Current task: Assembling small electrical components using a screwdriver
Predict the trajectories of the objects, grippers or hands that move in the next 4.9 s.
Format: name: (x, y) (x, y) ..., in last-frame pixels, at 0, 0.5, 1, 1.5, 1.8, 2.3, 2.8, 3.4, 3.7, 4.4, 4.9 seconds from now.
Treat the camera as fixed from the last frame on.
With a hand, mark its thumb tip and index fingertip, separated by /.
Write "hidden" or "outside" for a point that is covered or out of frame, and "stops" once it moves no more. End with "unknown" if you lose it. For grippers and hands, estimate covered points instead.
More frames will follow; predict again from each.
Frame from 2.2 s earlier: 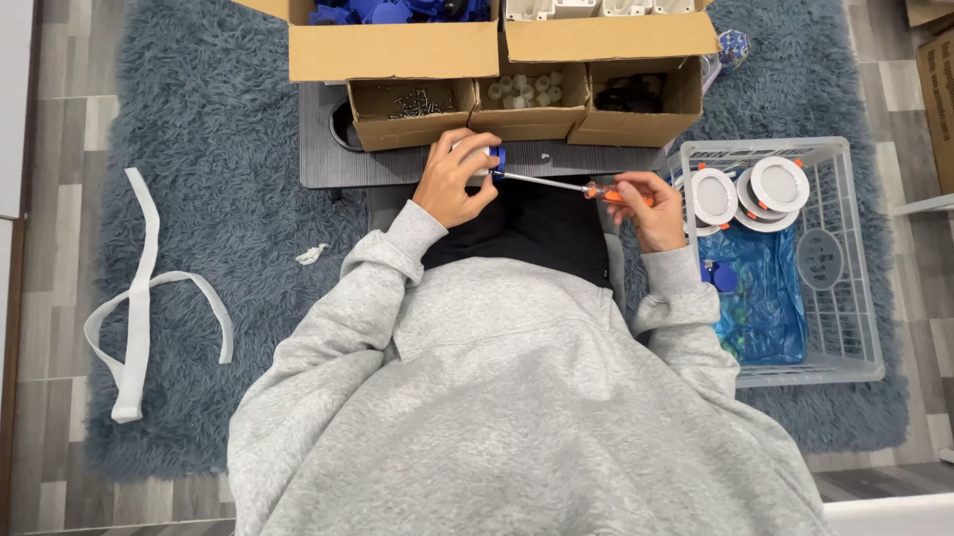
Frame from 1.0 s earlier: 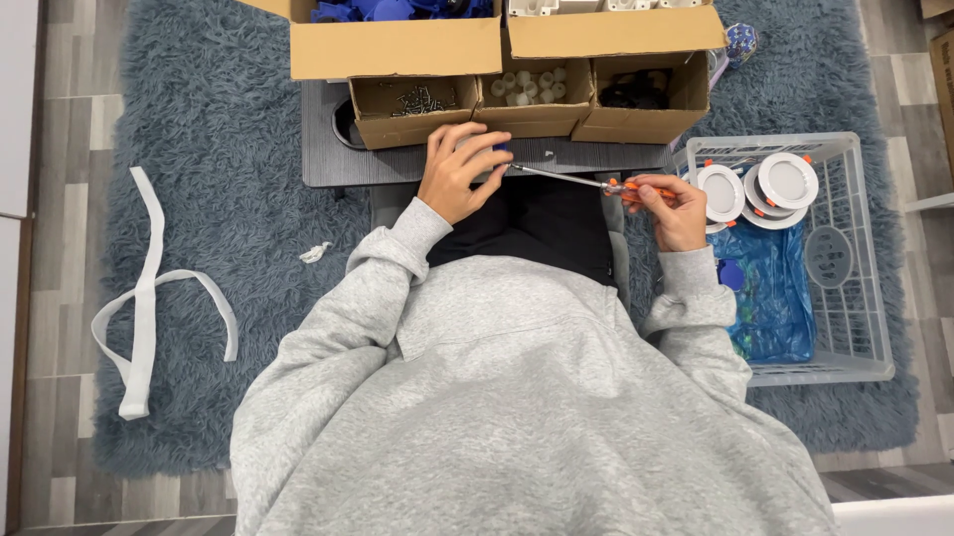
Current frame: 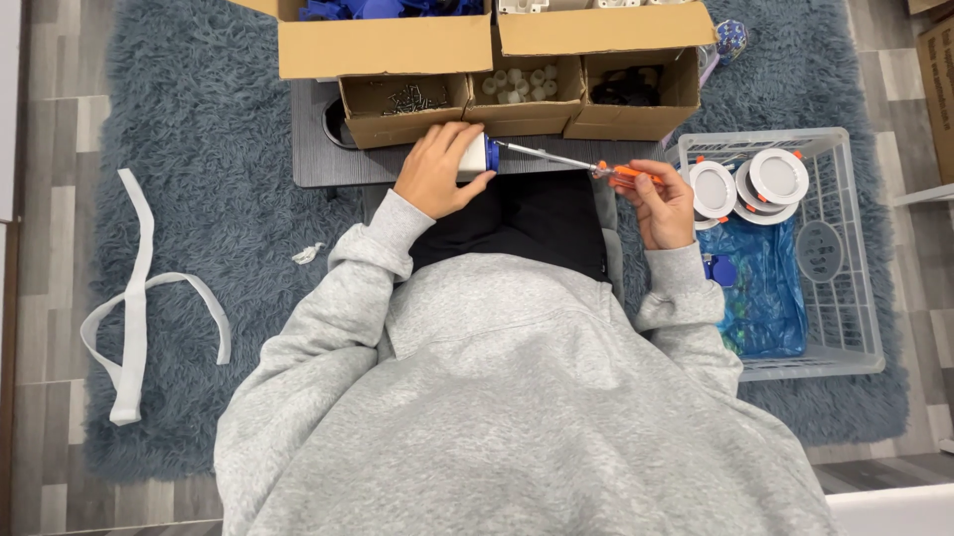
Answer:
orange-handled screwdriver: (581, 164) (584, 177) (575, 179) (569, 182) (568, 182) (566, 183) (573, 180) (585, 177) (558, 203) (517, 229) (509, 231)
left hand: (489, 170)/(478, 123) (478, 179)/(486, 155) (486, 170)/(488, 156) (486, 171)/(488, 161) (483, 172)/(489, 161) (483, 172)/(487, 163) (488, 169)/(486, 165) (483, 147)/(485, 146) (423, 85)/(412, 87) (455, 188)/(487, 158) (472, 183)/(484, 139)
right hand: (641, 178)/(636, 165) (645, 178)/(642, 172) (633, 178)/(629, 173) (633, 173)/(618, 173) (616, 178)/(611, 172) (621, 170)/(604, 166) (618, 183)/(617, 172) (634, 183)/(631, 172) (604, 206)/(601, 191) (545, 245)/(541, 229) (546, 224)/(542, 212)

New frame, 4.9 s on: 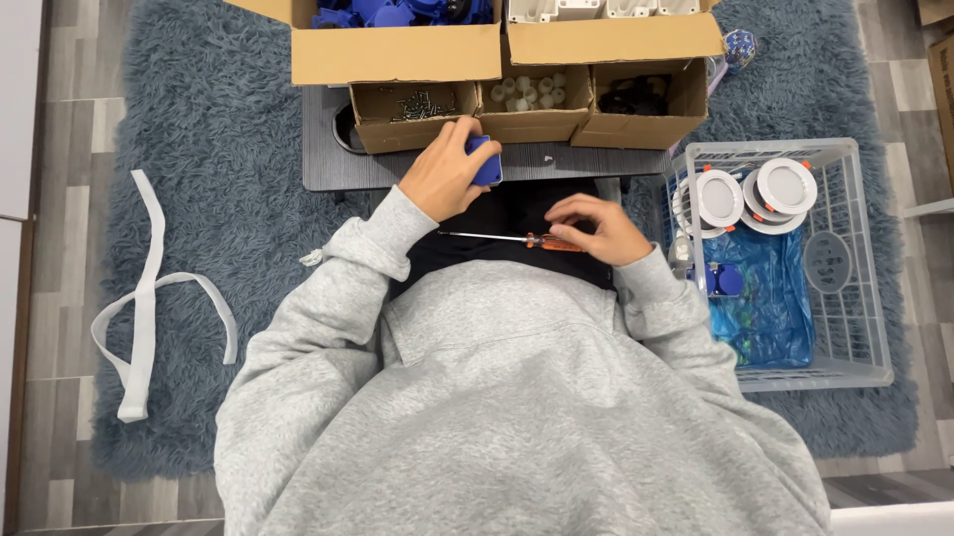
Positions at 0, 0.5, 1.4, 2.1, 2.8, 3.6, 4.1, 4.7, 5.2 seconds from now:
orange-handled screwdriver: (517, 238) (524, 241) (524, 241) (524, 238) (544, 234) (528, 245) (531, 243) (523, 245) (518, 243)
blue socket cap with black terminal block: (484, 161) (503, 192) (443, 175) (431, 181) (449, 192) (437, 206) (437, 197) stops
left hand: (481, 189)/(494, 147) (518, 218)/(511, 177) (454, 194)/(434, 162) (402, 168)/(437, 153) (461, 195)/(464, 187) (463, 183)/(458, 201) (461, 176)/(456, 187) (457, 176)/(453, 192) (454, 170)/(450, 188)
right hand: (554, 232)/(550, 219) (539, 177)/(526, 159) (692, 90)/(684, 78) (550, 258)/(544, 243) (564, 254)/(564, 236) (550, 264)/(542, 250) (554, 265)/(551, 247) (542, 267)/(537, 246) (539, 267)/(536, 248)

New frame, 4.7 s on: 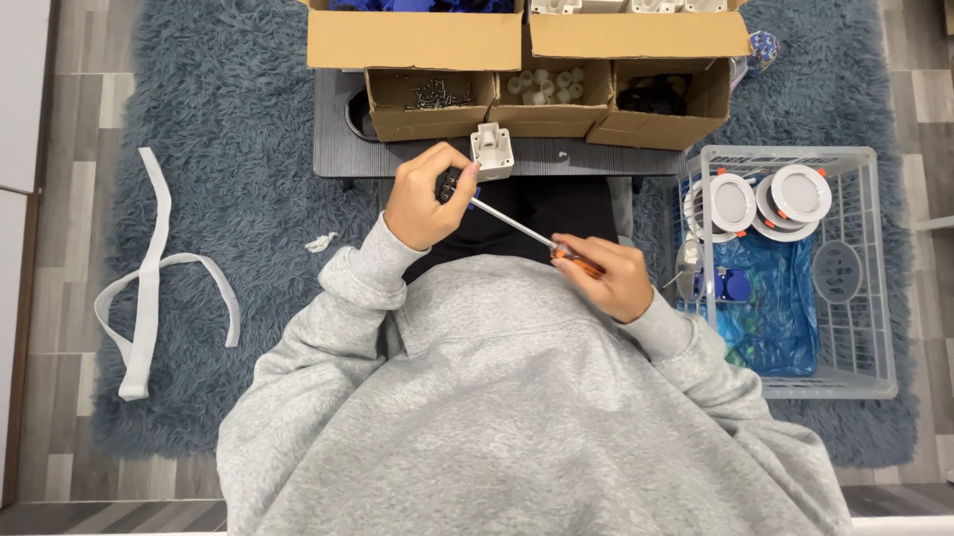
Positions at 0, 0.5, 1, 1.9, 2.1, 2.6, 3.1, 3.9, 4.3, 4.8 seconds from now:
orange-handled screwdriver: (541, 238) (536, 236) (537, 239) (545, 243) (540, 245) (523, 250) (522, 236) (520, 230) (515, 229) (531, 223)
blue socket cap with black terminal block: (452, 186) (449, 182) (447, 175) (455, 178) (451, 184) (441, 190) (435, 184) (424, 175) (427, 176) (507, 209)
left hand: (476, 164)/(471, 181) (473, 158)/(468, 176) (475, 152)/(465, 168) (484, 159)/(473, 174) (476, 163)/(467, 179) (458, 165)/(455, 190) (451, 157)/(451, 185) (442, 153)/(438, 166) (459, 190)/(446, 152) (497, 174)/(525, 185)
right hand: (558, 261)/(553, 239) (553, 261)/(552, 241) (558, 262)/(553, 246) (563, 268)/(560, 247) (558, 268)/(556, 248) (550, 266)/(537, 268) (545, 258)/(539, 238) (547, 248)/(536, 239) (544, 242)/(540, 224) (485, 234)/(500, 169)

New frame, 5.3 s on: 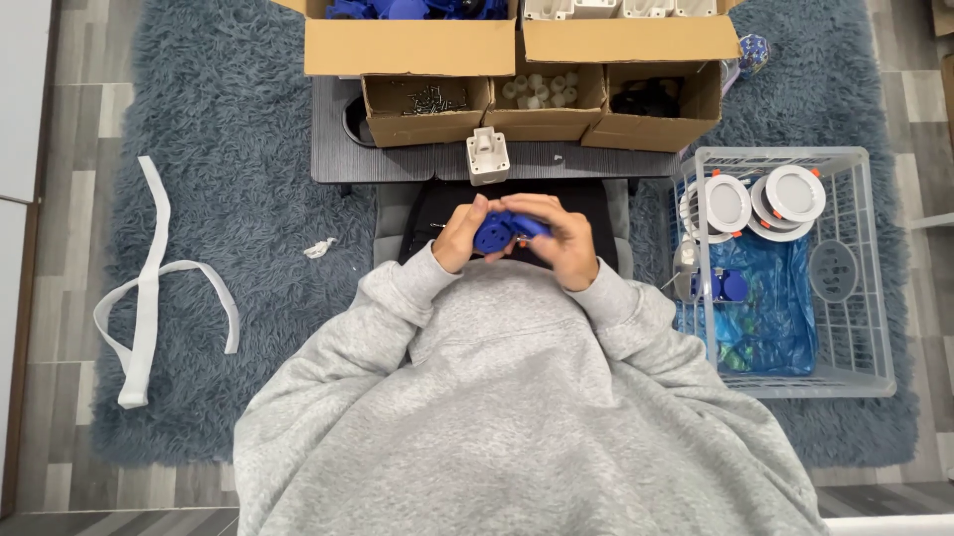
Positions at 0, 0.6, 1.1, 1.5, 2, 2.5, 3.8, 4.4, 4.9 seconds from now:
blue socket cap with black terminal block: (501, 232) (515, 222) (497, 221) (497, 236) (466, 225) (428, 29) hidden hidden hidden
white socket housing: (487, 155) (487, 155) (487, 155) (487, 155) (487, 155) (487, 155) (488, 167) (485, 173) (487, 178)
left hand: (479, 195)/(517, 215) (498, 207)/(520, 193) (516, 235)/(512, 201) (511, 253)/(508, 215) (441, 196)/(485, 199) (456, 32)/(438, 12) (502, 185)/(473, 150) (503, 190)/(475, 155) (504, 196)/(477, 158)
right hand: (524, 238)/(508, 206) (494, 238)/(517, 190) (511, 241)/(517, 220) (508, 248)/(514, 226) (512, 260)/(525, 265) (516, 258)/(523, 259) (490, 161)/(487, 154) (482, 154)/(478, 148) (483, 164)/(478, 161)

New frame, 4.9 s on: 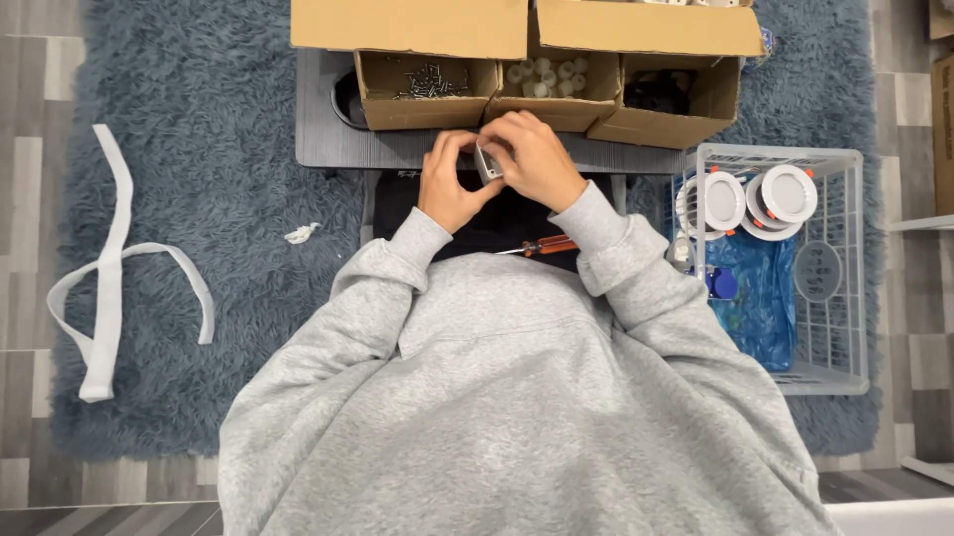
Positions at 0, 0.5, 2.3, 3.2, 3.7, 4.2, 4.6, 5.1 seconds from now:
white socket housing: (489, 161) (481, 166) hidden hidden hidden hidden outside outside
assembled white and blue socket: (721, 283) (721, 283) (721, 283) (750, 280) (670, 196) (506, 155) stops
left hand: (506, 181)/(480, 139) (494, 194)/(485, 131) (706, 96)/(711, 24) unknown
right hand: (487, 147)/(483, 144) (536, 139)/(534, 130) (566, 153)/(557, 136) (768, 271)/(774, 267) (663, 224)/(698, 175) (505, 177)/(515, 130) stops

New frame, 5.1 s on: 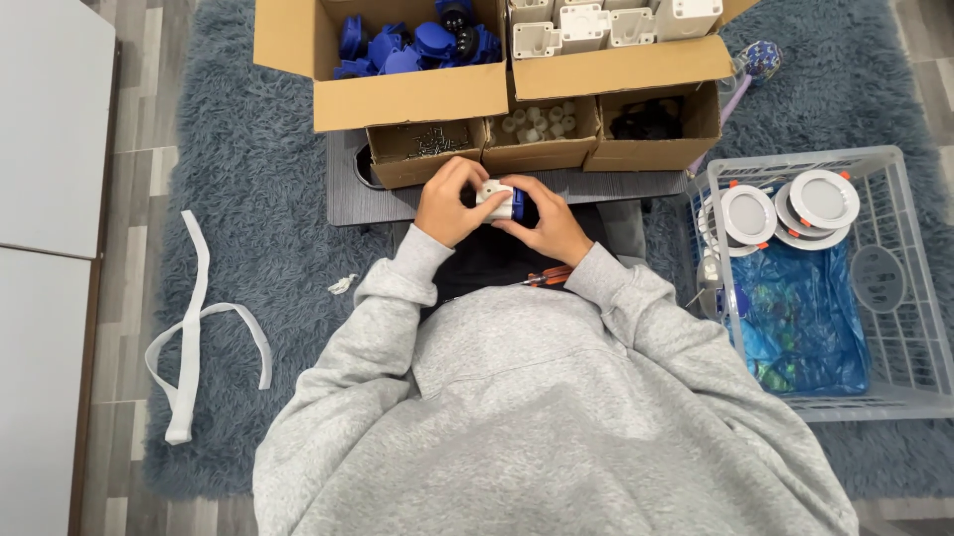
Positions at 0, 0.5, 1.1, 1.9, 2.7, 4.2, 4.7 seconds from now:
orange-handled screwdriver: (534, 280) (534, 280) (534, 280) (534, 280) (588, 249) (599, 227) (600, 226)
left hand: (503, 193)/(481, 190) (487, 192)/(503, 191) (508, 184)/(503, 173) (518, 213)/(514, 184) (514, 214)/(506, 188) (508, 216)/(507, 187) (507, 215)/(510, 179)
right hand: (496, 221)/(502, 180) (497, 221)/(502, 180) (495, 220)/(501, 179) (511, 227)/(516, 181) (633, 246)/(628, 236) (645, 225)/(639, 218) (650, 213)/(637, 211)

